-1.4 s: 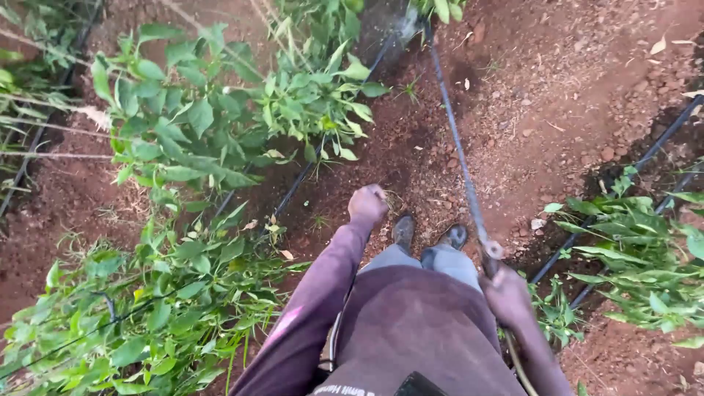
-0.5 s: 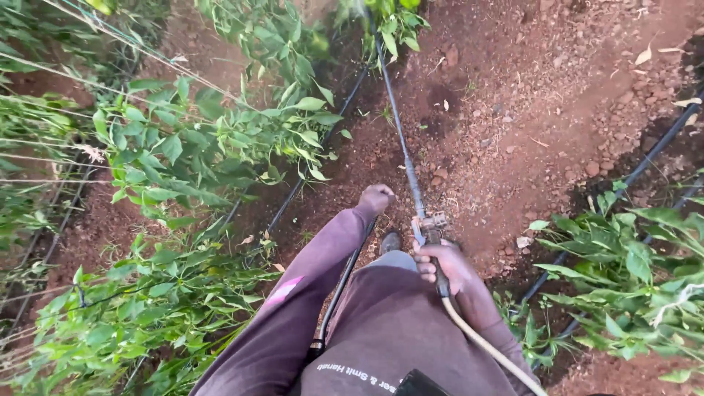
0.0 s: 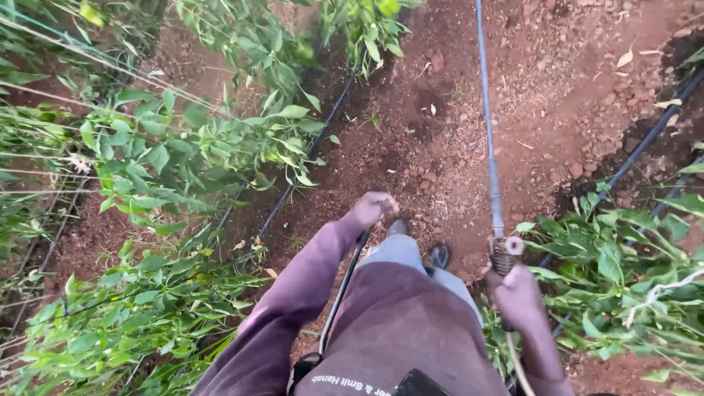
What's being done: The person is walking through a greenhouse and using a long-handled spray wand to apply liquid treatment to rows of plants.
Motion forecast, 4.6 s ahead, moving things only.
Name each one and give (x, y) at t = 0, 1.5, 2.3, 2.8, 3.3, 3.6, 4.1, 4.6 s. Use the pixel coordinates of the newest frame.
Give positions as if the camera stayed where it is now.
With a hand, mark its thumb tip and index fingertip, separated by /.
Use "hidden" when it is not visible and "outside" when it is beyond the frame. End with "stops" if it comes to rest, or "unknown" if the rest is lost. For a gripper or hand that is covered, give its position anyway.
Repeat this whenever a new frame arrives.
long spray wand: (492, 165) outside outside outside (537, 16) outside outside outside
black sprayer pump lever: (344, 284) (332, 195) (300, 175) (334, 231) (331, 216) (337, 183) (345, 142) hidden
left hand: (393, 202)/(400, 209) (352, 141)/(349, 142) (311, 126)/(316, 147) (351, 145)/(355, 148) (370, 145)/(372, 142) (360, 131)/(354, 121) (357, 84)/(364, 98) (395, 112)/(394, 118)
right hand: (487, 277)/(490, 285) (517, 61)/(518, 61) outside unknown

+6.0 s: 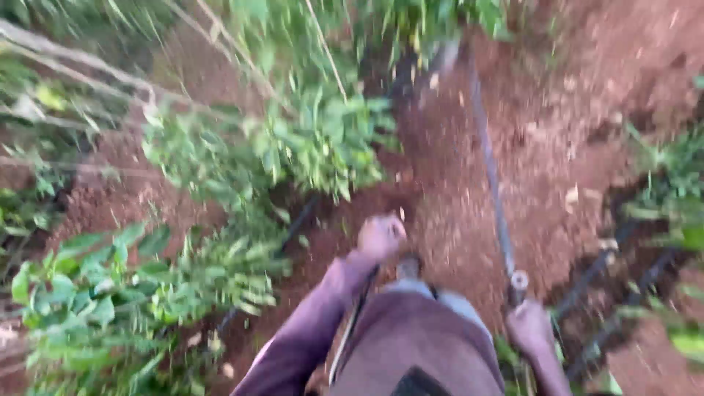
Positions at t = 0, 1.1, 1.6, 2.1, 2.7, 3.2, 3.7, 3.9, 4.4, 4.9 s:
long spray wand: (493, 187) (610, 120) (621, 46) outside outside outside outside (673, 25) outside outside
black sprayer pump lever: (354, 319) (404, 272) (449, 237) (446, 177) (447, 148) (477, 128) (517, 120) (666, 19) (528, 151) outside
left hand: (399, 247)/(405, 246) (446, 186)/(444, 185) (497, 145)/(497, 155) (483, 98)/(488, 99) (493, 74)/(499, 77) (534, 51)/(528, 59) (565, 42)/(561, 52) outside (555, 67)/(552, 75) outside
right hand: (506, 309)/(524, 317) (600, 230)/(599, 233) (628, 153)/(625, 155) (655, 42)/(658, 50) outside outside outside (684, 112)/(687, 110) outside (670, 33)/(671, 30)

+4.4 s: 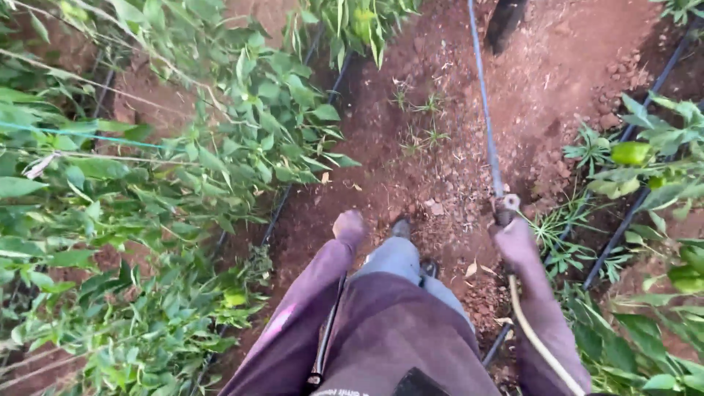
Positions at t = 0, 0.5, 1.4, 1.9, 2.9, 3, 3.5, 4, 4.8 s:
long spray wand: (489, 137) (464, 119) (422, 186) (515, 80) outside outside (508, 78) outside outside
black sprayer pump lever: (330, 321) (291, 301) (324, 272) (343, 242) (403, 195) (395, 171) (380, 154) (425, 109) outside
left hand: (362, 225)/(362, 229) (320, 275)/(302, 276) (378, 166)/(383, 167) (392, 161)/(397, 161) (413, 108)/(412, 109) (399, 102)/(404, 103) (394, 85)/(401, 87) (447, 47)/(450, 51) outside
right hand: (492, 235)/(492, 241) (451, 193)/(453, 189) (469, 284)/(466, 275) (506, 187)/(515, 204) outside outside (530, 124)/(530, 125) outside outside

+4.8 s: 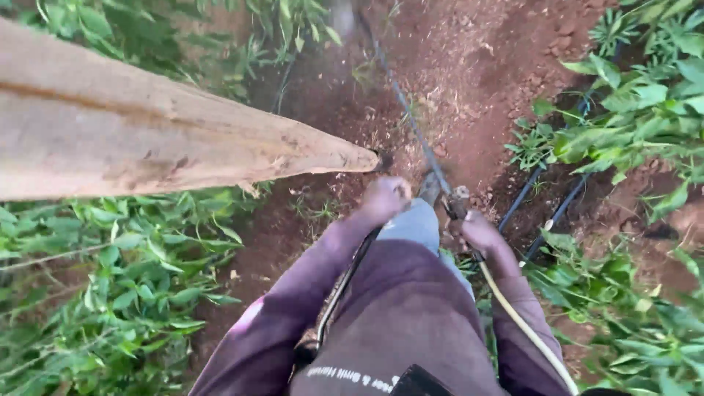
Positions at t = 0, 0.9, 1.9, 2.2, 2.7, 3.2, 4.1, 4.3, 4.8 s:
long spray wand: (418, 134) (406, 109) outside outside outside outside outside outside outside
black sprayer pump lever: (343, 284) hidden (473, 49) (437, 116) (411, 166) (392, 122) outside (453, 92) outside
left hand: (401, 200)/(404, 203) (397, 108)/(390, 108) outside/(501, 7) (413, 55)/(413, 61) (395, 22)/(400, 23) (382, 20)/(385, 17) outside outside outside
right hand: (455, 229)/(455, 241) (454, 160)/(460, 157) (638, 55)/(637, 56) (513, 16)/(528, 17) outside outside outside outside outside

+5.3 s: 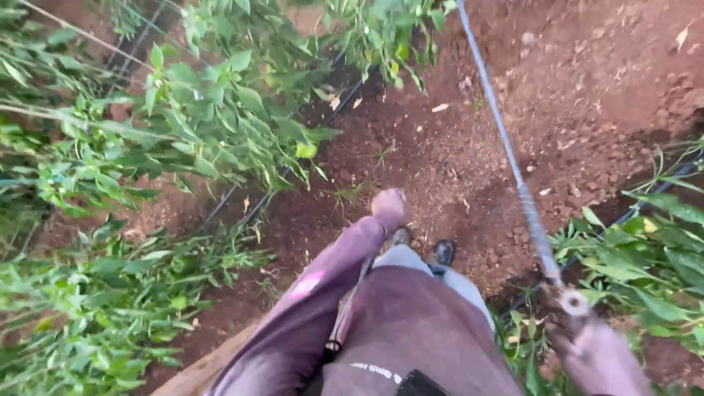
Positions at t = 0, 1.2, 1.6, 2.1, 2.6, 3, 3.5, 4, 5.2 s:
long spray wand: (519, 181) (454, 47) (471, 48) (653, 60) (584, 82) outside outside outside outside
black sprayer pump lever: (345, 303) (350, 233) (313, 97) (347, 164) (385, 138) (418, 167) (490, 88) (456, 134) (473, 26)
left hand: (405, 205)/(399, 206) (389, 147)/(390, 149) (348, 62)/(344, 75) (419, 80)/(421, 85) (467, 54)/(467, 56) (496, 66)/(501, 66) (560, 6)/(544, 27) (518, 23)/(512, 31) outside
right hand: (552, 324)/(562, 327) (468, 143)/(470, 149) (493, 150)/(496, 153) (614, 201)/(628, 190) (600, 211)/(616, 211) outside (682, 72)/(693, 78) outside outside

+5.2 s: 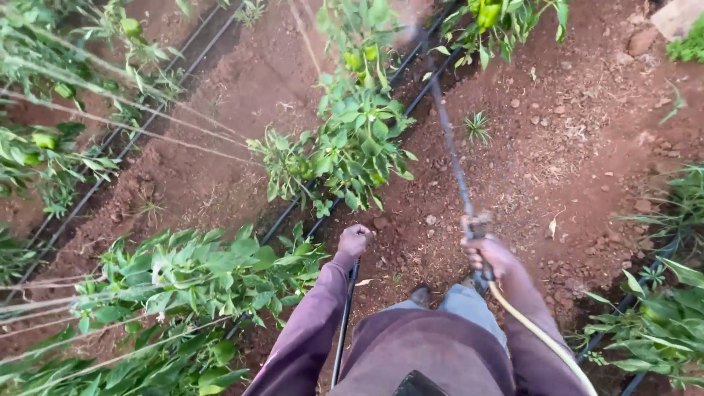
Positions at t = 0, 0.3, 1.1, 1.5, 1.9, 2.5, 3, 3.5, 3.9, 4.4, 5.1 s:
long spray wand: (455, 165) (453, 190) (665, 150) (614, 151) (638, 112) outside outside outside outside outside outside
black sprayer pump lever: (345, 319) (369, 319) (431, 296) (439, 279) (449, 246) (523, 112) (490, 175) (541, 129) (565, 116) outside (546, 39)
left hand: (375, 233)/(374, 234) (394, 257)/(376, 276) (479, 196)/(481, 196) (490, 185)/(489, 186) (494, 161)/(491, 163) (568, 45)/(554, 69) (528, 77)/(527, 86) (566, 51)/(566, 52) (587, 33)/(582, 37) outside outside
right hand: (460, 241)/(464, 240) (458, 247)/(463, 248) (666, 258)/(662, 257) (600, 240)/(604, 241) (635, 197)/(635, 205) outside (662, 90)/(659, 98) (697, 39)/(690, 47) outside outside outside

